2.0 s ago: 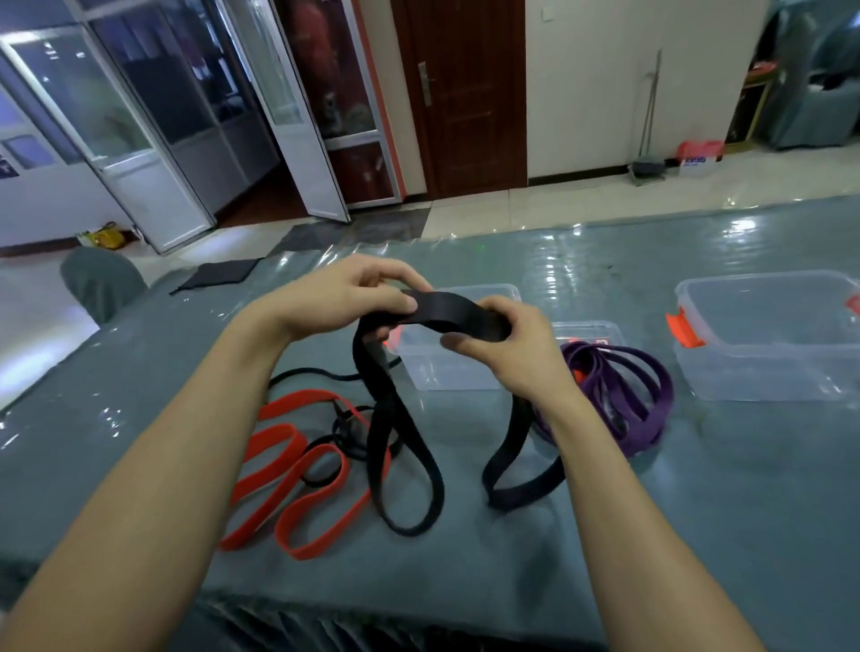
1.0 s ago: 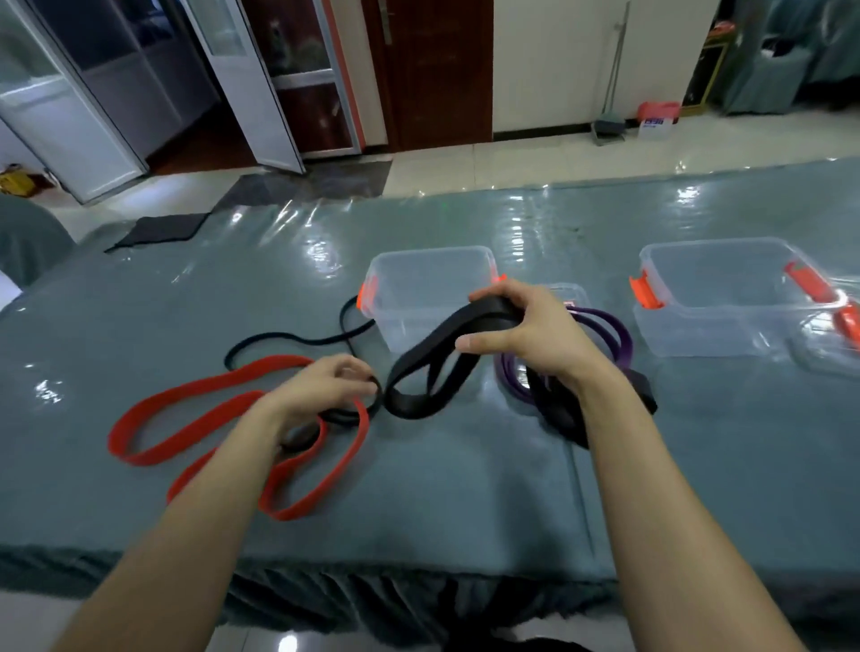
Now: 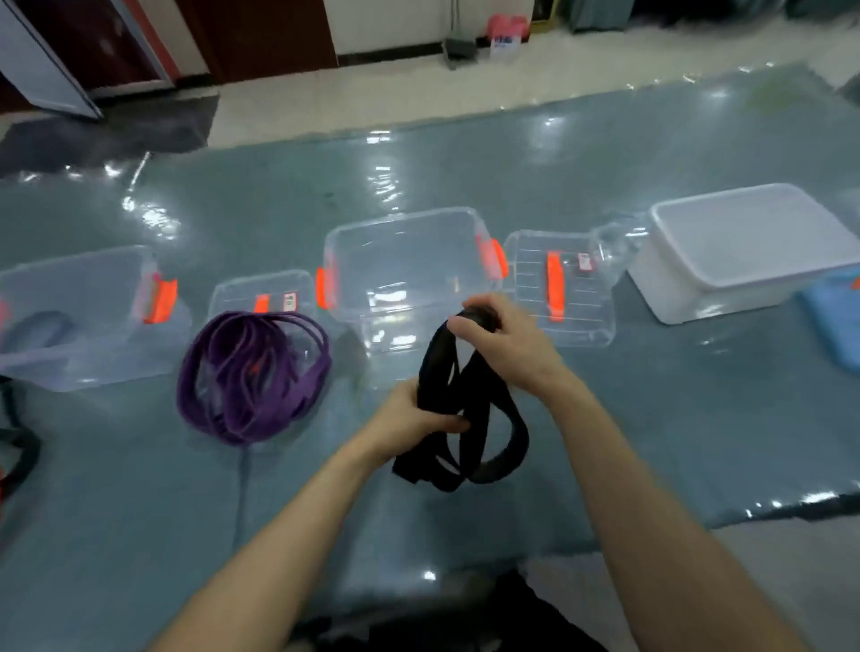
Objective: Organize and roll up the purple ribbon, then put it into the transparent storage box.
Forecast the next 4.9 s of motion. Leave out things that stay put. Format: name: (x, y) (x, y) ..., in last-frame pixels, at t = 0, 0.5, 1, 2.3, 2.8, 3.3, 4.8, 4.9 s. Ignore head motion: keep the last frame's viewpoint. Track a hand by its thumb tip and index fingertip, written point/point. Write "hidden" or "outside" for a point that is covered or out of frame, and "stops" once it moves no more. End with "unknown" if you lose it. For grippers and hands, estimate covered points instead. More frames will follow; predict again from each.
wide black band: (462, 401) (573, 339) (558, 332) (545, 356) stops
thin black band: (16, 444) (16, 444) (16, 444) (16, 444) (16, 444) outside (61, 449) (64, 432)
left hand: (462, 431)/(456, 416) (578, 343)/(570, 340) (529, 326)/(520, 315) (223, 479)/(217, 484) outside outside outside outside
right hand: (451, 323)/(460, 313) (608, 326)/(603, 326) (589, 319)/(621, 313) (338, 440)/(338, 434) outside/(9, 491) outside/(20, 414) (21, 474)/(8, 453) (17, 460)/outside

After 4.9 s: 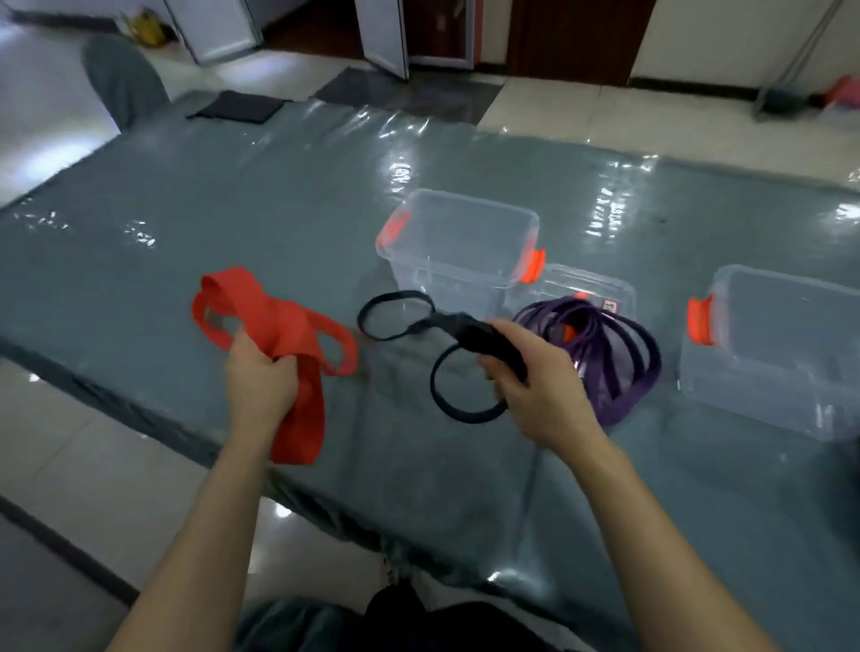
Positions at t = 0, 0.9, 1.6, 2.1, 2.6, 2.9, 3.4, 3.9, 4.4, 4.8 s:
thin black band: (461, 343) (585, 411) (627, 424) outside outside outside outside outside outside outside
red band: (275, 343) (387, 387) (404, 389) stops
left hand: (290, 348)/(279, 327) (418, 413)/(322, 382) (455, 461)/(425, 462) (782, 512)/(717, 369) outside outside outside outside outside outside
right hand: (487, 361)/(477, 334) (607, 411)/(611, 372) (644, 437)/(646, 395) outside outside outside outside outside outside outside

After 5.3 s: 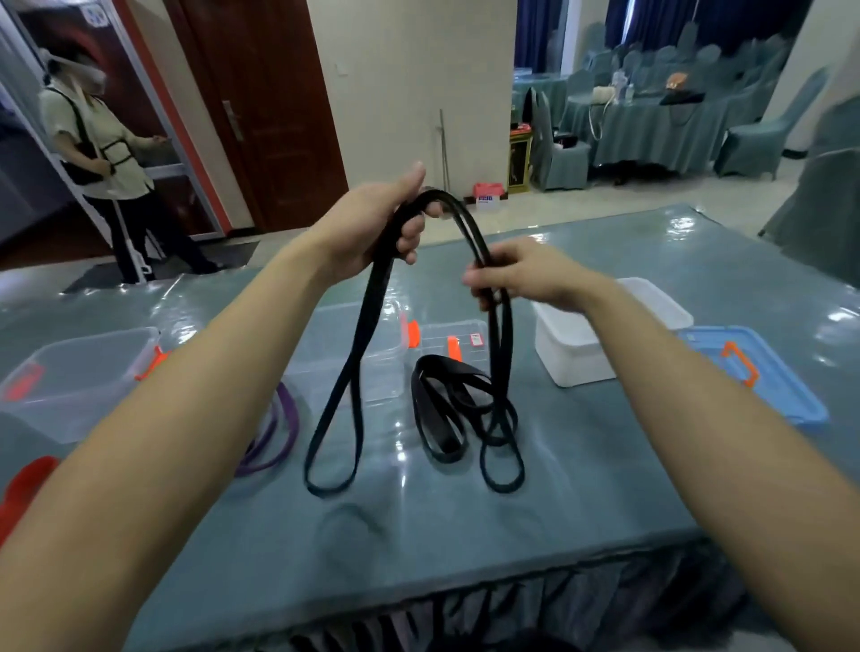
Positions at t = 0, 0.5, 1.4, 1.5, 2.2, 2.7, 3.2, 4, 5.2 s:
thin black band: (430, 289) (441, 306) (425, 394) (418, 400) (426, 382) (443, 413) (444, 428) stops
red band: (24, 491) (24, 491) (24, 491) (24, 491) (24, 491) (24, 491) (24, 491) (24, 491) (59, 509)
left hand: (425, 171)/(434, 216) (450, 162)/(463, 196) (349, 430)/(346, 400) (388, 422)/(374, 368) (446, 384)/(449, 385) (428, 426)/(417, 396) (239, 531)/(237, 521) outside (60, 483)/(56, 463)
right hand: (467, 280)/(471, 281) (402, 355)/(406, 338) (405, 365)/(420, 358) (389, 371)/(403, 362) (439, 330)/(441, 319) (448, 416)/(463, 401) (335, 496)/(337, 496) (42, 587)/(42, 563) (56, 500)/(130, 433)

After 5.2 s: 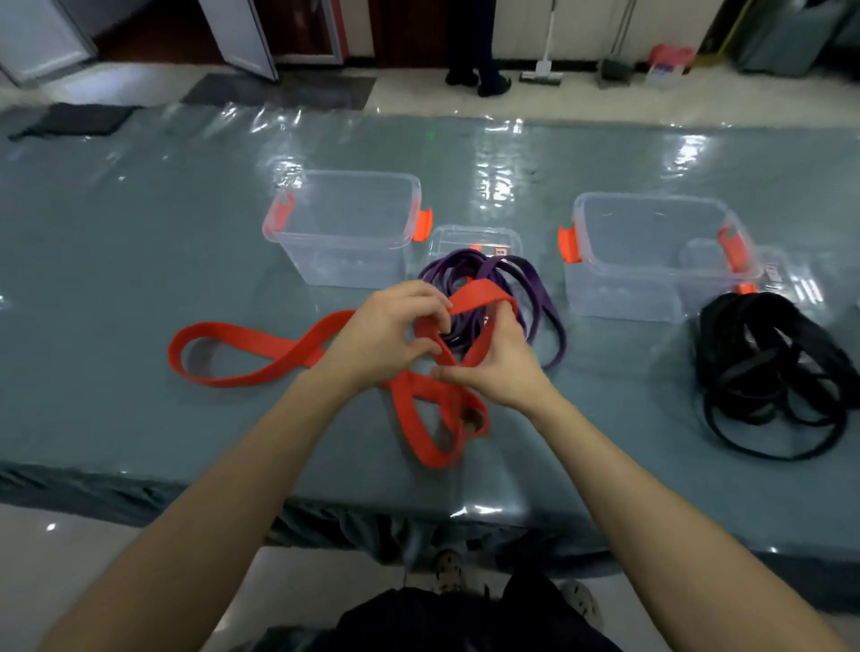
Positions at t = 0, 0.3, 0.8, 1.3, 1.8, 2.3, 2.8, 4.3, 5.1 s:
red band: (403, 370) (426, 364) (428, 382) (465, 383) (518, 349) (782, 316) outside outside outside
left hand: (431, 351)/(437, 331) (490, 302)/(510, 233) (478, 408)/(475, 383) (475, 377)/(484, 363) (473, 337)/(480, 328) outside outside outside outside
right hand: (430, 368)/(474, 309) (509, 340)/(520, 339) (698, 418)/(686, 434) (494, 427)/(508, 347) (578, 385)/(591, 347) outside outside outside outside

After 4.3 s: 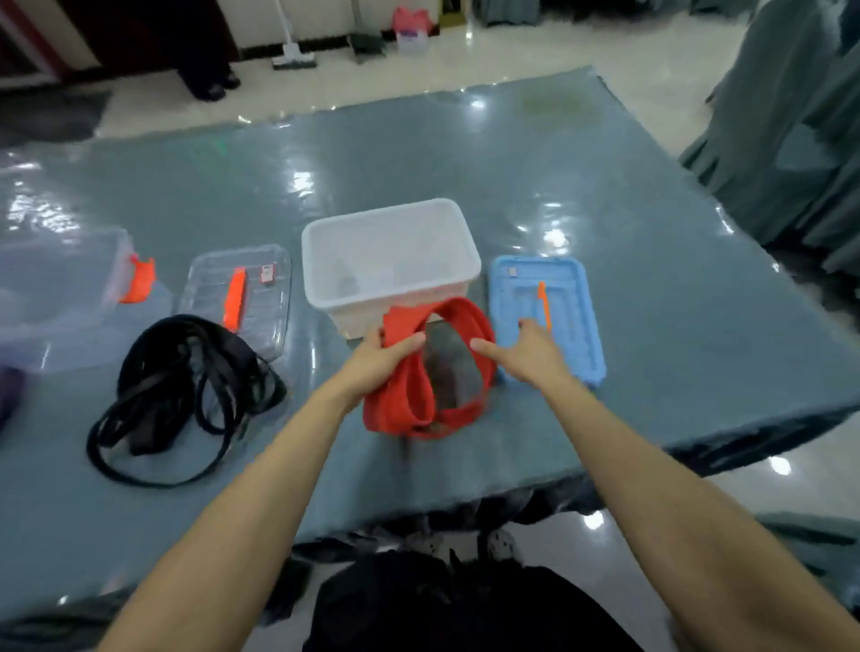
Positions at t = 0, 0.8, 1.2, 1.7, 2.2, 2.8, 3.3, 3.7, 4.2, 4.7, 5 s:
red band: (427, 370) (444, 373) (469, 371) (469, 371) hidden hidden hidden hidden hidden hidden hidden
purple ribbon band: (8, 397) (8, 397) (8, 397) (8, 397) (8, 397) outside outside outside outside outside outside
left hand: (426, 341)/(408, 337) (397, 398)/(391, 396) (164, 453)/(156, 443) outside outside outside outside outside outside outside outside
right hand: (471, 349)/(515, 334) (484, 352)/(489, 352) (288, 404)/(294, 390) (11, 455)/(22, 449) outside outside outside/(32, 443) outside outside outside outside

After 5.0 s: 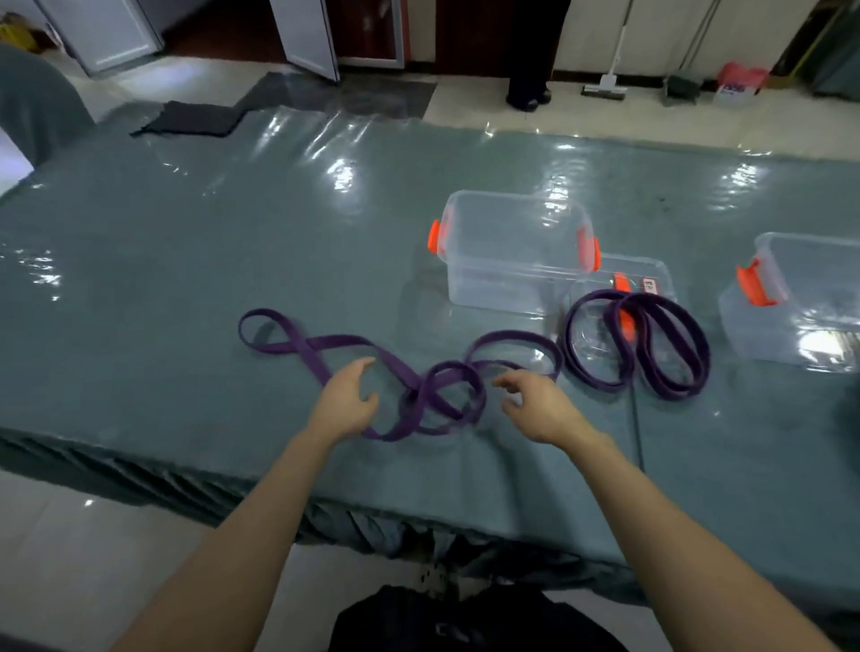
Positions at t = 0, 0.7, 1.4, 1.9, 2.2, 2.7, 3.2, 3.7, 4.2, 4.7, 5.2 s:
purple ribbon band: (410, 376) (395, 376) (383, 370) (387, 328) (386, 278) (448, 246) (466, 264) (485, 298) (483, 296) (484, 282) (470, 318)
left hand: (374, 399)/(369, 365) (259, 426)/(257, 410) (296, 417)/(275, 414) (244, 283)/(232, 277) (296, 249)/(255, 205) (475, 237)/(473, 236) (480, 216)/(487, 234) (513, 282)/(494, 239) (498, 230)/(492, 241) (519, 247)/(497, 282) (484, 349)/(473, 275)
right hand: (507, 399)/(494, 382) (484, 425)/(474, 391) (438, 417)/(441, 401) (432, 229)/(419, 223) (411, 2)/outside outside (580, 83)/(565, 109) (562, 254)/(560, 235) (556, 252)/(568, 222) (558, 238)/(559, 218) (536, 262)/(548, 246)

